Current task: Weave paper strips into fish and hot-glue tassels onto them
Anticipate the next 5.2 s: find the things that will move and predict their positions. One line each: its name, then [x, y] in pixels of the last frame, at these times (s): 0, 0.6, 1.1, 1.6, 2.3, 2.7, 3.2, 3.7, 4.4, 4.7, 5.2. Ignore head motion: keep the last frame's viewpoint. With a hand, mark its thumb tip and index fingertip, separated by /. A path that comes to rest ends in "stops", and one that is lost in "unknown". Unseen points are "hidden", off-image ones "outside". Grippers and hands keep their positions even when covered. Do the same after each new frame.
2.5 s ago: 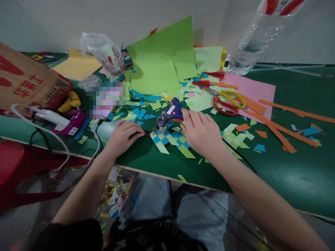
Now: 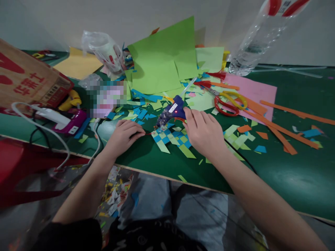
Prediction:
right hand: [187, 123]/[185, 108] [185, 124]/[183, 110] [186, 123]/[187, 108] [183, 125]/[184, 110] [182, 125]/[183, 111] [184, 124]/[185, 110] [181, 125]/[184, 109] [182, 124]/[185, 109] [179, 126]/[185, 109] [181, 125]/[186, 108] [177, 126]/[182, 109]

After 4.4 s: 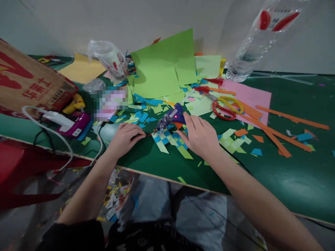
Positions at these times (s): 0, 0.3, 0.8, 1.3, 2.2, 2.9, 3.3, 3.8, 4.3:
left hand: [144, 135]/[144, 136] [144, 135]/[144, 136] [144, 135]/[144, 136] [144, 135]/[144, 136] [140, 130]/[143, 129] stops

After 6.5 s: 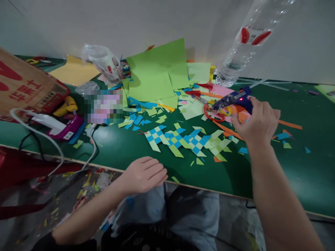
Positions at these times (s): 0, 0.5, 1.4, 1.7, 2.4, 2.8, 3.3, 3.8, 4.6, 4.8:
blue hot glue gun: [238, 100] [249, 98] [255, 96] [255, 96] [253, 96] [249, 95] [242, 97] [235, 100] [246, 100] [245, 100]
chain of woven blue and green paper fish: [186, 141] [186, 141] [188, 140] [188, 141] [171, 141] [158, 136] [164, 135] stops
red string loop: [140, 132] [140, 132] [140, 132] [140, 132] [123, 135] [111, 134] stops
left hand: [165, 173]/[166, 174] [189, 174]/[191, 154] [184, 175]/[180, 151] [182, 171]/[177, 148] [162, 169]/[160, 148] [147, 163]/[148, 146] [167, 164]/[169, 153] [196, 146]/[183, 147] [161, 103]/[159, 105] [161, 101]/[159, 104]
right hand: [232, 113]/[248, 97] [241, 112]/[258, 99] [247, 110]/[265, 99] [247, 111]/[265, 99] [245, 110]/[263, 98] [243, 110]/[261, 99] [237, 111]/[252, 99] [232, 113]/[243, 100] [239, 111]/[254, 100] [239, 111]/[254, 101]

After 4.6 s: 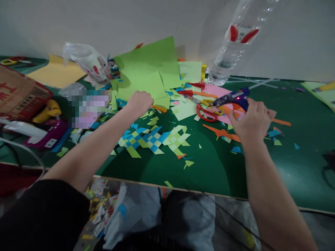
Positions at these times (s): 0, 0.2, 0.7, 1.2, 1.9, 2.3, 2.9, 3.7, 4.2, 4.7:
blue hot glue gun: [237, 99] [236, 99] [235, 99] [234, 99] [234, 99] [235, 99] [235, 99] [235, 99] [233, 97] [210, 105]
yellow tassel: [160, 109] [160, 109] [163, 110] [164, 111] [210, 141] [202, 140] [200, 140] stops
left hand: [152, 104]/[151, 106] [152, 103]/[151, 105] [156, 103]/[155, 106] [154, 106]/[153, 110] [198, 138]/[196, 141] [188, 136]/[186, 139] [189, 136]/[187, 140] [181, 135]/[179, 140] [210, 183]/[199, 183] [208, 186]/[198, 188]
right hand: [231, 111]/[244, 99] [231, 111]/[244, 100] [231, 112]/[244, 100] [231, 111]/[243, 100] [231, 111]/[243, 99] [231, 111]/[243, 99] [231, 111]/[242, 99] [231, 110]/[241, 99] [231, 110]/[241, 96] [212, 117]/[217, 102]

